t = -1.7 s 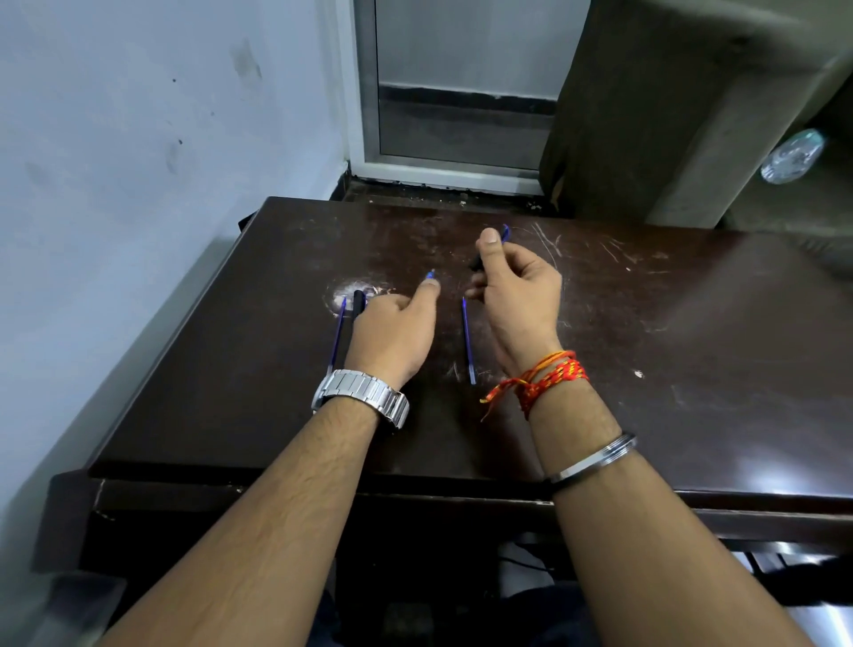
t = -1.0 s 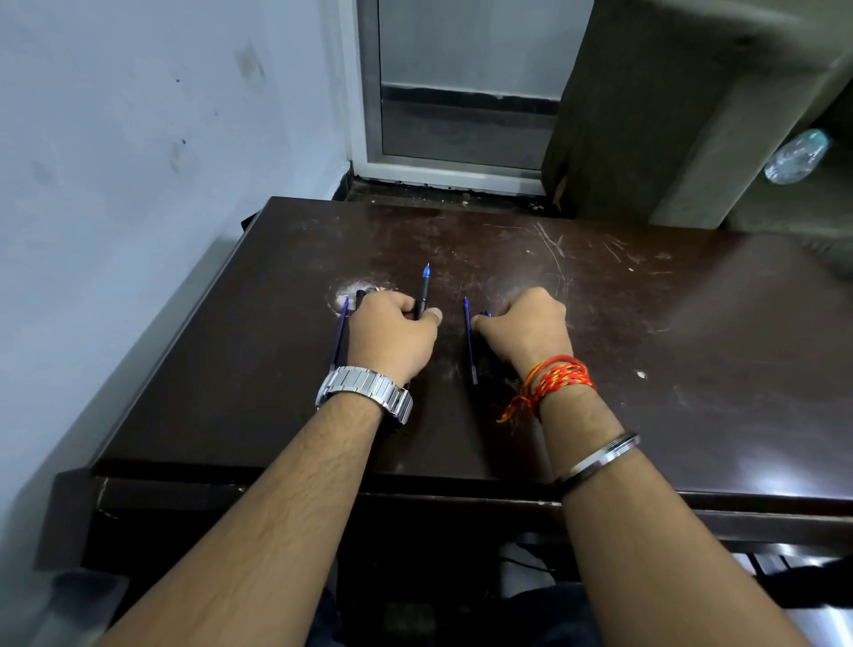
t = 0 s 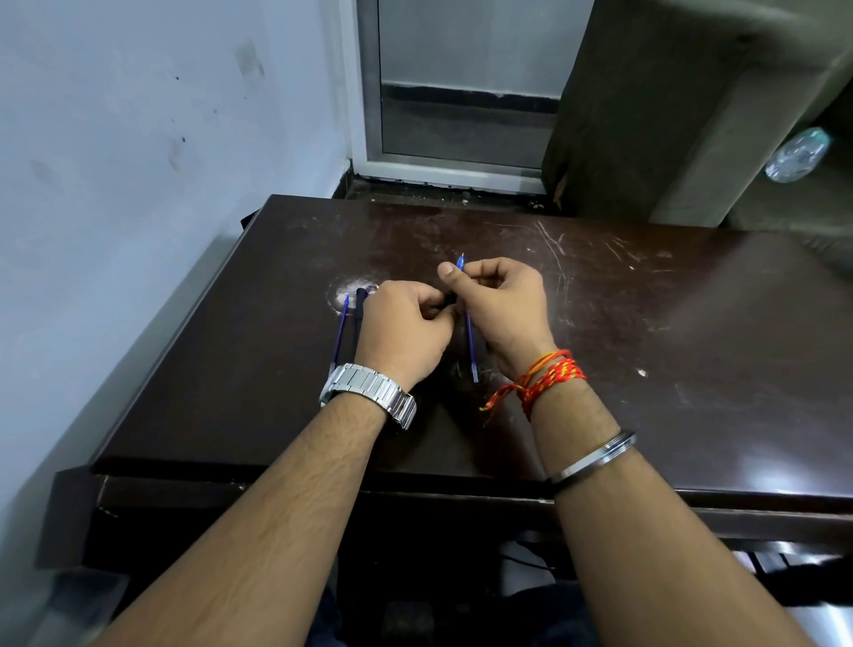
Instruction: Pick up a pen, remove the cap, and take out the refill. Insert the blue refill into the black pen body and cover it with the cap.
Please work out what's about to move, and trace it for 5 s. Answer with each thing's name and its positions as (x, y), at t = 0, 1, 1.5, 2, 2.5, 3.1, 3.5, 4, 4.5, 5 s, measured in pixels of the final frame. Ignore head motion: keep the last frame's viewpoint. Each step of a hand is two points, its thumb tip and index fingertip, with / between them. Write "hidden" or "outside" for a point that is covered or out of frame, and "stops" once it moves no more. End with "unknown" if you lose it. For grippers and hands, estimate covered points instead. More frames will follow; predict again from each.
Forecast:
black pen barrel: (448, 304) (443, 300) (444, 300) (445, 302) (449, 303) (445, 302) (429, 305) (432, 308) stops
black pen grip with blue tip: (457, 273) (453, 271) (453, 271) (456, 271) (467, 262) (465, 260) (517, 260) hidden hidden hidden
blue pen refill: hidden hidden hidden hidden (455, 291) (450, 291) (436, 284) (439, 287) (440, 286) (452, 280)
right hand: (438, 265)/(453, 276) (452, 276)/(466, 259) (446, 268)/(464, 261) (456, 276)/(472, 261) (464, 257)/(484, 250) (469, 259)/(477, 250) (513, 251)/(521, 250) (508, 304)/(509, 312) (487, 273)/(486, 289) (452, 274)/(452, 294)

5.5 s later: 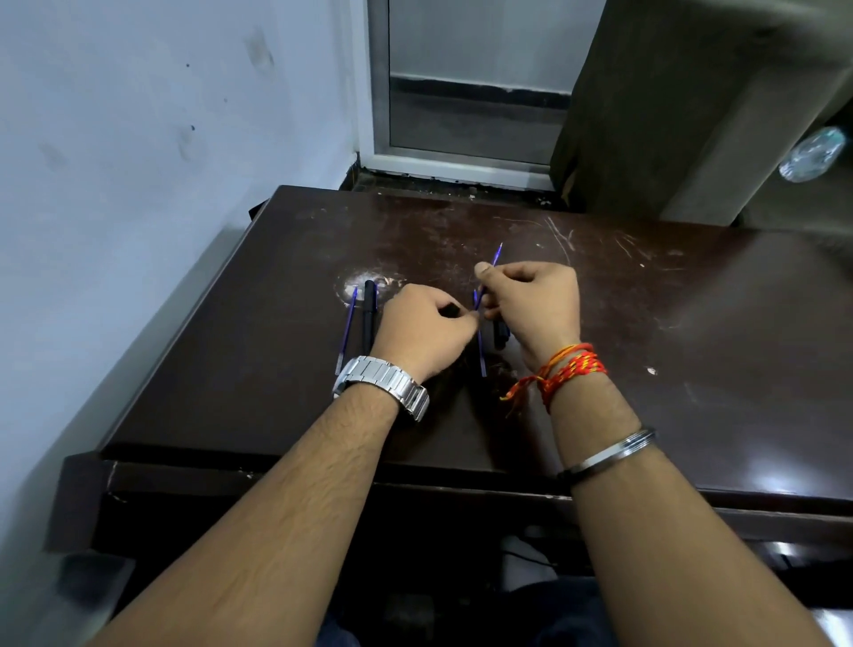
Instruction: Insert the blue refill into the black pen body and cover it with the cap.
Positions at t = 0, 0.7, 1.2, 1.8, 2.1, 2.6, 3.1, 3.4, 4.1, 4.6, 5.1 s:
black pen barrel: (453, 312) (455, 319) (457, 323) hidden hidden hidden (430, 287) (450, 310) (455, 305) (456, 293) (427, 274)
blue pen refill: (486, 277) (471, 335) stops
blue pen refill: (346, 330) (346, 330) (346, 330) (353, 292) (353, 285) (353, 272) (471, 266) (501, 257) (513, 253) (475, 253) (433, 249)
left hand: (480, 310)/(471, 328) (465, 340)/(440, 347) (479, 329)/(454, 347) (360, 314)/(348, 315) (358, 314)/(349, 318) (369, 293)/(356, 305) (452, 289)/(456, 307) (447, 307)/(473, 311) (458, 319)/(481, 317) (461, 307)/(479, 315) (433, 281)/(454, 276)
right hand: (483, 264)/(480, 284) (495, 269)/(490, 286) (487, 270)/(485, 287) (472, 277)/(470, 288) (468, 278)/(466, 287) (458, 276)/(459, 290) (450, 264)/(445, 281) (505, 223)/(492, 248) (519, 211)/(506, 227) (452, 242)/(454, 272) (537, 240)/(517, 275)

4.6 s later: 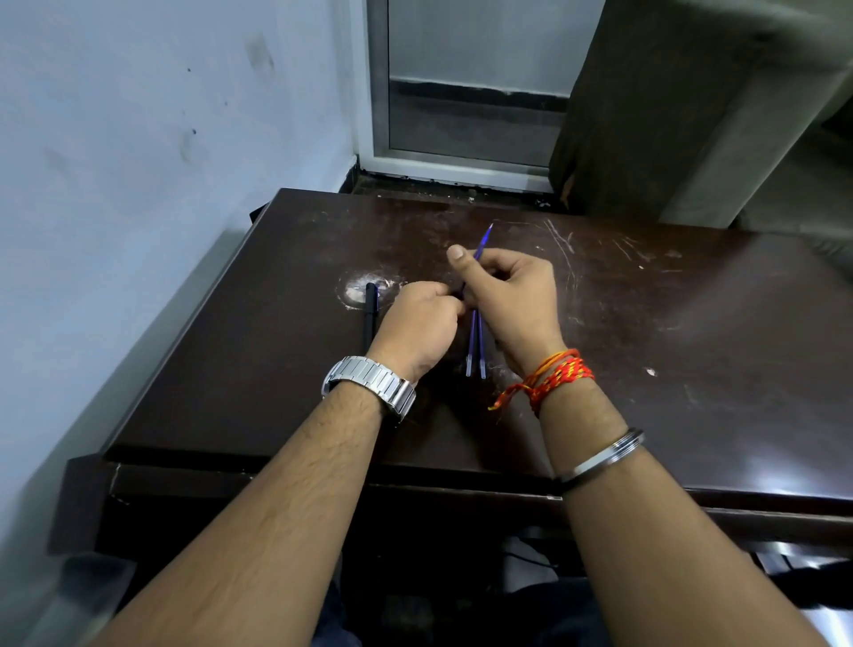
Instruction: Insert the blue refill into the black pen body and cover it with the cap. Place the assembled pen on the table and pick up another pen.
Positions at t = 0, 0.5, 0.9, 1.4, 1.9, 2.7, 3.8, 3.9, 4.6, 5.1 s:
black pen barrel: (457, 295) (429, 277) (443, 288) (460, 296) (468, 302) (468, 301) (457, 291) stops
black pen grip with blue tip: hidden (525, 326) (522, 317) (495, 252) (507, 232) (513, 227) (479, 250) (467, 254) stops
blue pen refill: (476, 256) (435, 252) (451, 258) (468, 268) (481, 274) (482, 272) (467, 276) hidden hidden hidden
left hand: (462, 309)/(480, 317) (434, 283)/(455, 278) (456, 289)/(461, 280) (474, 297)/(472, 285) (480, 305)/(479, 290) (478, 304)/(481, 293) (466, 292)/(477, 280) (466, 292)/(474, 283) (458, 290)/(469, 277) (458, 293)/(467, 277)
right hand: (454, 245)/(455, 274) (537, 243)/(518, 278) (522, 315)/(528, 312) (489, 248)/(490, 236) (506, 237)/(514, 217) (514, 230)/(525, 210) (484, 253)/(500, 221) (474, 258)/(483, 227) (471, 263)/(461, 249) (459, 265)/(472, 249)

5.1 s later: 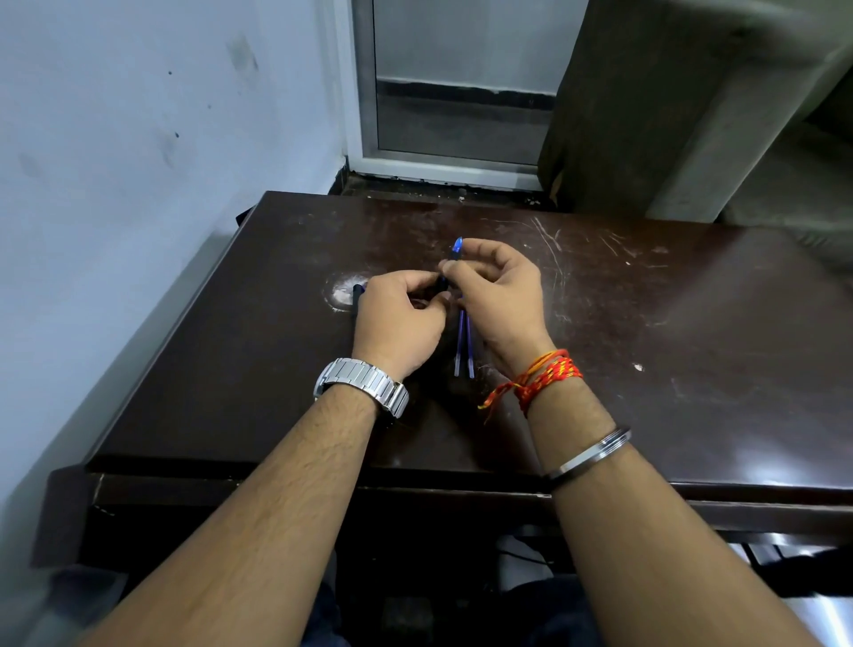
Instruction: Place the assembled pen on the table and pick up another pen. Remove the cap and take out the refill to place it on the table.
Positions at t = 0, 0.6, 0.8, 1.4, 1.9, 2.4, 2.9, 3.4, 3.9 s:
black pen barrel: (437, 289) (437, 292) (444, 292) (440, 292) (440, 296) (438, 297) (433, 295) (441, 301) (458, 310)
black pen cap with blue clip: (488, 327) (488, 327) (488, 327) (488, 327) (488, 327) (488, 327) (488, 327) (487, 320) (496, 246)
black pen grip with blue tip: (452, 260) (450, 257) (453, 259) (447, 263) (446, 264) (445, 265) (437, 268) (446, 275) (466, 285)
left hand: (444, 292)/(453, 276) (453, 291)/(441, 279) (456, 300)/(451, 287) (452, 295)/(453, 301) (454, 300)/(434, 299) (453, 299)/(447, 303) (449, 294)/(439, 294) (456, 303)/(446, 301) (465, 309)/(465, 317)
right hand: (445, 265)/(457, 248) (436, 262)/(446, 259) (444, 264)/(443, 261) (439, 268)/(435, 269) (436, 269)/(434, 270) (436, 272)/(433, 275) (473, 247)/(469, 263) (488, 304)/(498, 310) (490, 233)/(509, 224)

